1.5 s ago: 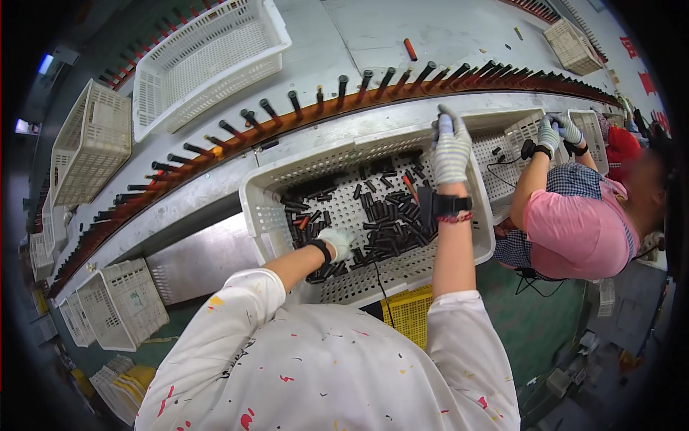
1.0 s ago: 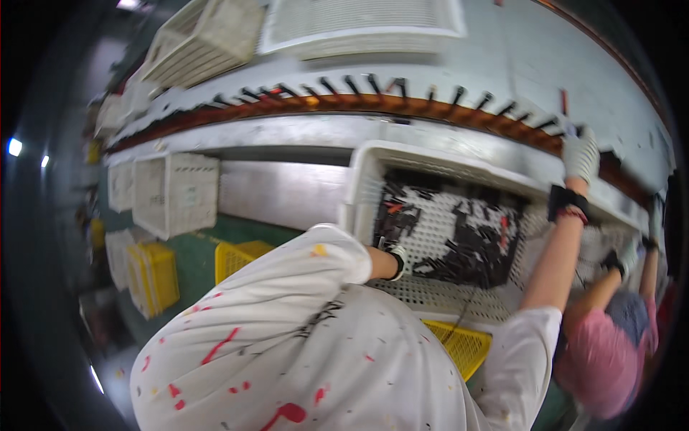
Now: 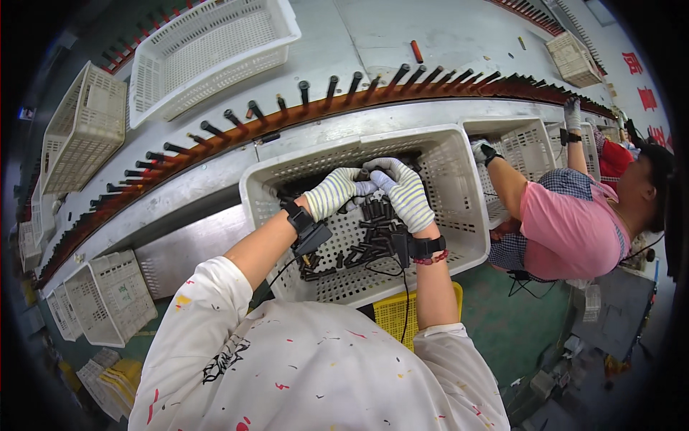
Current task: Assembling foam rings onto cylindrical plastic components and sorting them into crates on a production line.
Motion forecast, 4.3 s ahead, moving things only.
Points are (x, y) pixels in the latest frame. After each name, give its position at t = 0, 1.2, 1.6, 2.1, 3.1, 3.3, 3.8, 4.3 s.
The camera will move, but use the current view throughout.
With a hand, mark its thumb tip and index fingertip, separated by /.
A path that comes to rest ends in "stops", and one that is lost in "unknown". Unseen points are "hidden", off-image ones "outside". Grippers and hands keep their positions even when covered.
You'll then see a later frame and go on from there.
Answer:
black plastic tube: (364, 175) (384, 143) hidden hidden hidden hidden hidden hidden
black plastic tube: hidden hidden hidden hidden (434, 89) (407, 62) hidden hidden
left hand: (376, 183)/(376, 187) (335, 257)/(335, 255) (367, 216)/(373, 207) (354, 239)/(346, 233) (307, 231)/(309, 233) (308, 228)/(308, 230) (311, 190)/(319, 196) (344, 196)/(341, 187)
right hand: (374, 174)/(370, 164) (392, 137)/(392, 127) (374, 206)/(378, 193) (413, 197)/(412, 187) (425, 88)/(428, 87) (399, 65)/(407, 64) (359, 97)/(366, 93) (406, 118)/(403, 114)

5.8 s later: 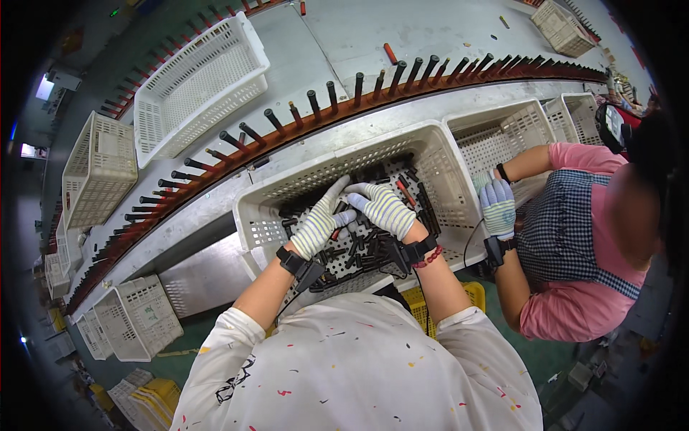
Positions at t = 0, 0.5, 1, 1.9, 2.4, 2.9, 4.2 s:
black plastic tube: hidden (390, 147) (427, 64) hidden hidden hidden hidden
black plastic tube: hidden hidden hidden hidden (347, 202) (459, 66) hidden
left hand: (357, 215)/(349, 178) (363, 207)/(364, 189) (353, 271)/(355, 269) (354, 235)/(359, 228) (344, 209)/(350, 213) (353, 223)/(359, 225) (346, 211)/(354, 209)
right hand: (352, 196)/(349, 189) (395, 137)/(394, 134) (423, 61)/(427, 58) (355, 198)/(349, 189) (351, 208)/(344, 196) (456, 66)/(458, 59) (469, 88)/(472, 89)

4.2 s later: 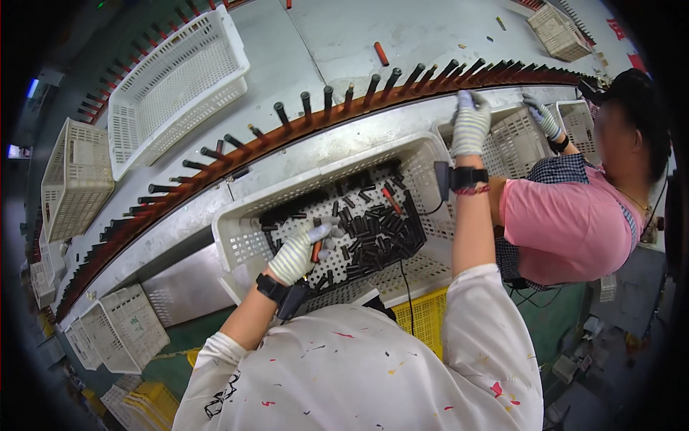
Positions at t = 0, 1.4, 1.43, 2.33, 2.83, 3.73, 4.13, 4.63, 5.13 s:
black plastic tube: hidden hidden hidden hidden hidden hidden (401, 162) (435, 58) (388, 93)
left hand: (328, 224)/(337, 221) (359, 243)/(363, 221) (358, 245)/(362, 222) (332, 275)/(336, 273) (311, 290)/(318, 282) (333, 230)/(336, 223) (341, 243)/(341, 236) (333, 257)/(331, 241) (300, 231)/(284, 204)
right hand: (459, 91)/(462, 91) (446, 133)/(450, 123) (454, 129)/(459, 119) (440, 60)/(445, 65) (392, 96)/(395, 90) (328, 226)/(328, 209) (395, 165)/(395, 153) (430, 59)/(433, 50) (384, 100)/(384, 86)

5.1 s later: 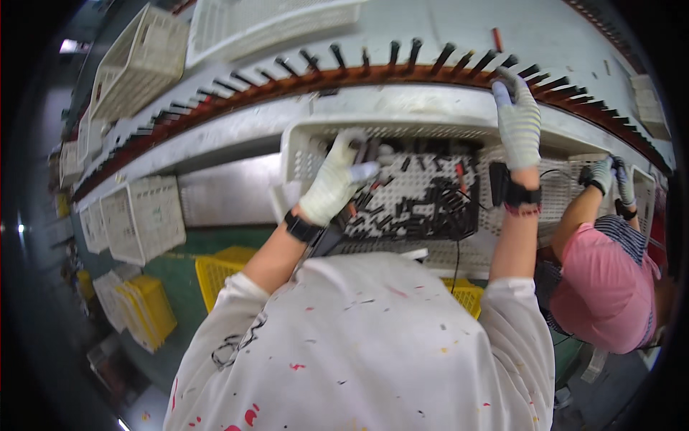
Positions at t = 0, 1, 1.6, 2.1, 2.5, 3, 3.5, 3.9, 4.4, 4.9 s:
white perforated crate of tubes: (398, 192) (398, 192) (398, 192) (398, 192) (398, 192) (398, 192) (398, 192) (398, 192) (398, 192) (387, 207)
black plastic tube: (502, 78) (505, 229) (514, 213) (537, 83) (488, 51) hidden hidden hidden hidden hidden
black plastic tube: hidden hidden hidden hidden hidden hidden (456, 165) (537, 145) (493, 45) hidden
handful of dark plastic tubes: hidden hidden hidden hidden hidden (403, 190) (426, 173) (378, 209) (380, 215) (320, 222)
left hand: (376, 168)/(367, 137) (340, 160)/(340, 154) (402, 186)/(396, 187) (363, 209)/(361, 201) (373, 248)/(376, 236) (410, 202)/(405, 196) (440, 188)/(436, 172) (378, 218)/(386, 210) (369, 225)/(381, 219) (329, 224)/(341, 217)
right hand: (497, 82)/(499, 70) (497, 242)/(501, 223) (509, 226)/(509, 211) (532, 79)/(533, 73) (475, 46)/(484, 48) (421, 111)/(425, 103) (454, 167)/(460, 162) (535, 142)/(538, 127) (485, 42)/(487, 38) (454, 42)/(460, 37)

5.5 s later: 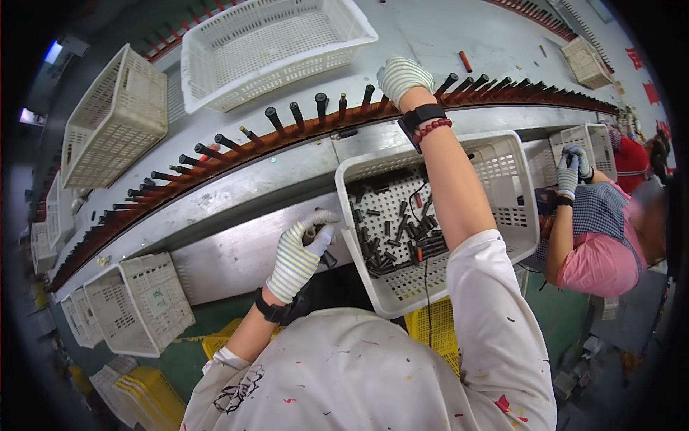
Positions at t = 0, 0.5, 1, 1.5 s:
handful of dark plastic tubes: (321, 248) (288, 203) (344, 195) (343, 209)
black plastic tube: hidden hidden (375, 167) (441, 99)
left hand: (327, 230)/(332, 221) (296, 182)/(304, 153) (368, 183)/(377, 160) (358, 197)/(372, 202)
right hand: (388, 73)/(391, 77) (354, 93)/(360, 92) (387, 157)/(380, 157) (435, 104)/(438, 96)

